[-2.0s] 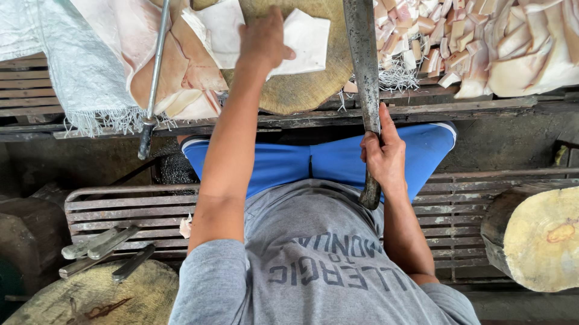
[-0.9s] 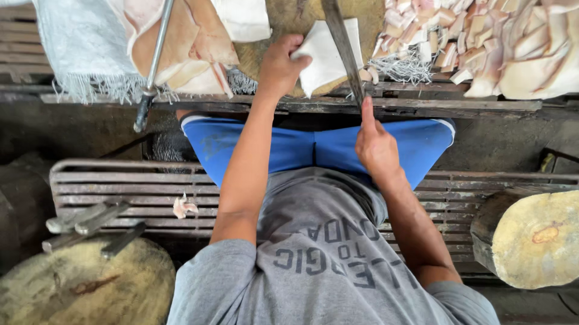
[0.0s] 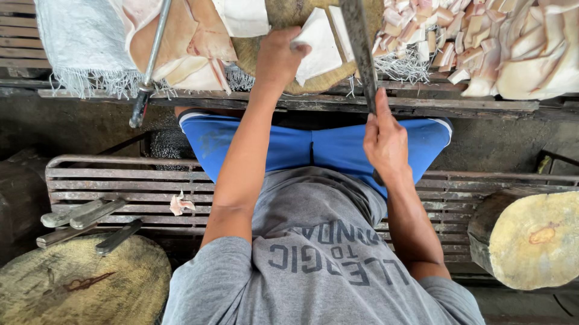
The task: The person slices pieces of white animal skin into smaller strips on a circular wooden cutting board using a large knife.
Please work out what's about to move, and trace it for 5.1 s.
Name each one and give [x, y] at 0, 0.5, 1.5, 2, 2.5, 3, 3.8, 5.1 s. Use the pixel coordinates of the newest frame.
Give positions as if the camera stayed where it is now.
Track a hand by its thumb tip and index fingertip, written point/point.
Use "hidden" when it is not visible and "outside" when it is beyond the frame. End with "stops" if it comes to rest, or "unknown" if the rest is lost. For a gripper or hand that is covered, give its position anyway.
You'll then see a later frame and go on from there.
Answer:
large knife: [363, 59] [359, 55] [397, 59] [392, 54] [385, 50] [368, 52] [404, 53] [370, 46]
white skin slab: [317, 47] [316, 48] [342, 45] [330, 61] [311, 9] hidden hidden hidden
wide white skin slab: [242, 16] [242, 16] [242, 16] [242, 16] [242, 16] [242, 16] [333, 19] [325, 51]
left hand: [306, 48]/[298, 33] [296, 54]/[286, 45] [312, 68]/[359, 19] [317, 59]/[346, 36] [309, 21]/outside unknown
right hand: [372, 120]/[383, 88] [374, 127]/[388, 97] [388, 118]/[409, 85] [383, 120]/[403, 90] [378, 119]/[397, 88] [369, 121]/[383, 89] [389, 127]/[411, 93] [378, 123]/[390, 93]

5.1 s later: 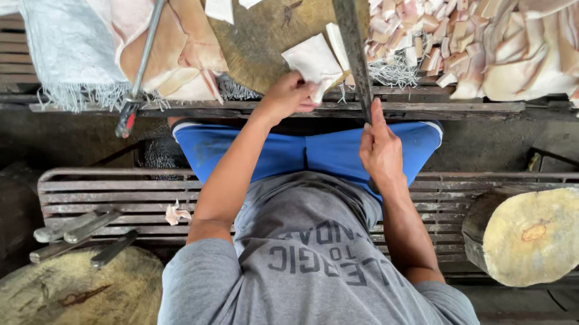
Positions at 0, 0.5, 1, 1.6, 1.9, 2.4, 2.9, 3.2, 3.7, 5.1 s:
large knife: [356, 59] [353, 63] [311, 73] [338, 63] [364, 66] [370, 67] [378, 69] [359, 68] [362, 63] [419, 67]
white skin strip: hidden hidden hidden [297, 71] [291, 40] [268, 1] stops
white skin strip: hidden hidden hidden [319, 53] [319, 53] [331, 60] [310, 57] [268, 25] [263, 17] [263, 17]
white skin strip: hidden hidden hidden hidden [335, 40] [342, 46] [319, 50] [263, 6] [333, 66] hidden
left hand: [313, 86]/[313, 86] [297, 82]/[290, 91] [295, 68]/[280, 43] [291, 65]/[285, 51] [286, 23]/[284, 17] [311, 67]/[350, 30] [298, 62]/[303, 50] [270, 12]/[252, 0] [329, 83]/[316, 57] [371, 51]/[378, 41]
right hand: [368, 131]/[377, 102] [372, 142]/[382, 112] [351, 147]/[349, 116] [352, 115]/[358, 86] [369, 126]/[380, 94] [370, 126]/[383, 97] [373, 126]/[391, 96] [362, 126]/[374, 96] [368, 129]/[381, 100] [409, 123]/[430, 91]

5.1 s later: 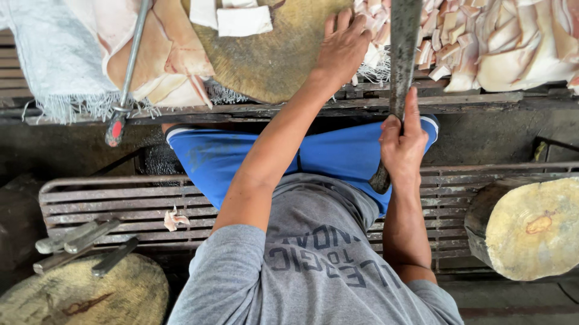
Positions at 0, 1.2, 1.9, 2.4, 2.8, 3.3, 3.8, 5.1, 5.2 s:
large knife: [403, 63] [398, 73] [382, 70] [332, 68] [376, 52] [378, 58] [338, 51] [345, 65] [329, 65]
white skin strip: [244, 21] [244, 21] [244, 21] [240, 22] [271, 28] [320, 60] stops
left hand: [356, 49]/[363, 38] [304, 66]/[298, 60] [303, 71]/[297, 67] [254, 40]/[246, 13] [271, 39]/[267, 32] [311, 61]/[302, 46] [299, 63]/[297, 56] [292, 49]/[286, 43] [277, 33]/[264, 20]
right hand: [396, 121]/[415, 88] [386, 133]/[408, 111] [366, 135]/[378, 111] [363, 148]/[366, 117] [381, 115]/[392, 85] [381, 126]/[400, 99] [363, 132]/[365, 102] [365, 143]/[373, 113] [363, 149]/[365, 120]

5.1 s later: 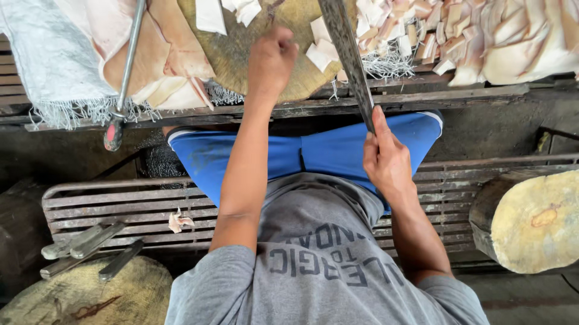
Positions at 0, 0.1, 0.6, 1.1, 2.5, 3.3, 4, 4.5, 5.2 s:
large knife: [349, 59] [332, 59] [397, 42] [398, 54] [336, 55] [391, 66] [308, 73] [418, 41] [378, 52]
white skin strip: [246, 9] [246, 9] outside [323, 25] [304, 69] [301, 72] hidden hidden hidden
left hand: [294, 44]/[288, 38] [279, 27]/[265, 14] [255, 1]/outside [302, 37]/[300, 3] [292, 74]/[294, 64] [292, 77]/[286, 68] [241, 33]/[232, 28] outside [268, 1]/outside
right hand: [371, 138]/[379, 107] [368, 144]/[371, 114] [399, 104]/[413, 71] [392, 118]/[409, 87] [368, 136]/[369, 107] [369, 145]/[372, 129] [363, 140]/[360, 115] [411, 98]/[429, 62] [380, 113]/[394, 81]

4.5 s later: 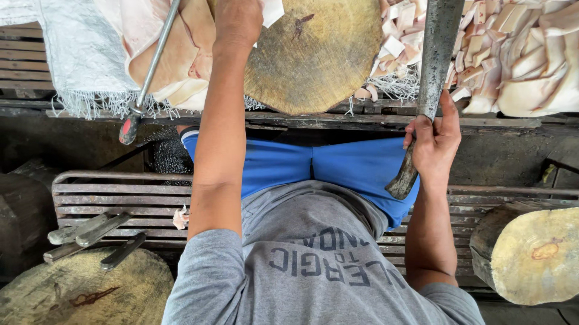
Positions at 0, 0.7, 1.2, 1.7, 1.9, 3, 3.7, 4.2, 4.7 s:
large knife: [434, 68] [395, 74] [361, 66] [358, 72] [434, 89] [351, 79] [434, 74] [398, 75] [346, 69]
white skin strip: hidden [299, 12] [330, 78] [327, 84] [325, 83] [324, 83] hidden hidden hidden
white skin strip: [271, 11] [271, 11] [271, 11] [271, 11] [271, 11] [271, 11] [301, 15] [336, 71] [332, 83]
left hand: outside/[253, 0] [292, 16]/outside [317, 80]/[312, 70] [314, 81]/[311, 76] [314, 83]/[309, 76] [288, 56]/[284, 53] [302, 27]/[284, 1] [314, 92]/[321, 70] [306, 102]/[312, 86]
right hand: [423, 121]/[444, 88] [392, 133]/[408, 103] [378, 147]/[385, 127] [381, 151]/[387, 124] [402, 157]/[425, 135] [377, 164]/[383, 136] [423, 128]/[441, 95] [396, 136]/[411, 110] [378, 147]/[378, 119]

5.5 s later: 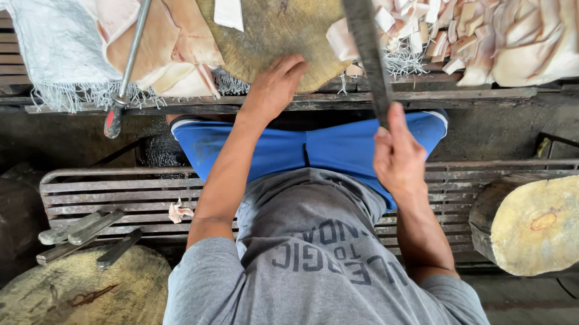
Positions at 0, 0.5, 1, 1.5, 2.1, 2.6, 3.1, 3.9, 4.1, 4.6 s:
large knife: [371, 56] [434, 68] [432, 68] [358, 58] [327, 62] [308, 66] [303, 63] [397, 43] [423, 55] [438, 68]
tapered white skin strip: [228, 14] [228, 14] [228, 14] [228, 14] [228, 14] [228, 14] [228, 14] outside [292, 27] [318, 68]
white skin strip: [342, 40] [386, 76] [366, 86] [314, 67] [302, 69] [303, 77] [301, 68] hidden hidden hidden
left hand: [300, 79]/[303, 67] [379, 71]/[390, 45] [371, 70]/[379, 68] [304, 69]/[304, 53] [299, 91]/[290, 69] [302, 86]/[291, 66] [287, 87]/[281, 71] [252, 14]/outside [286, 50]/[278, 10] [303, 91]/[306, 67]
right hand: [383, 133]/[395, 105] [421, 120]/[443, 90] [418, 123]/[439, 98] [369, 127]/[381, 100] [364, 139]/[364, 111] [353, 138]/[351, 109] [349, 144]/[349, 115] [401, 102]/[412, 74] [416, 107]/[433, 77] [410, 131]/[439, 112]

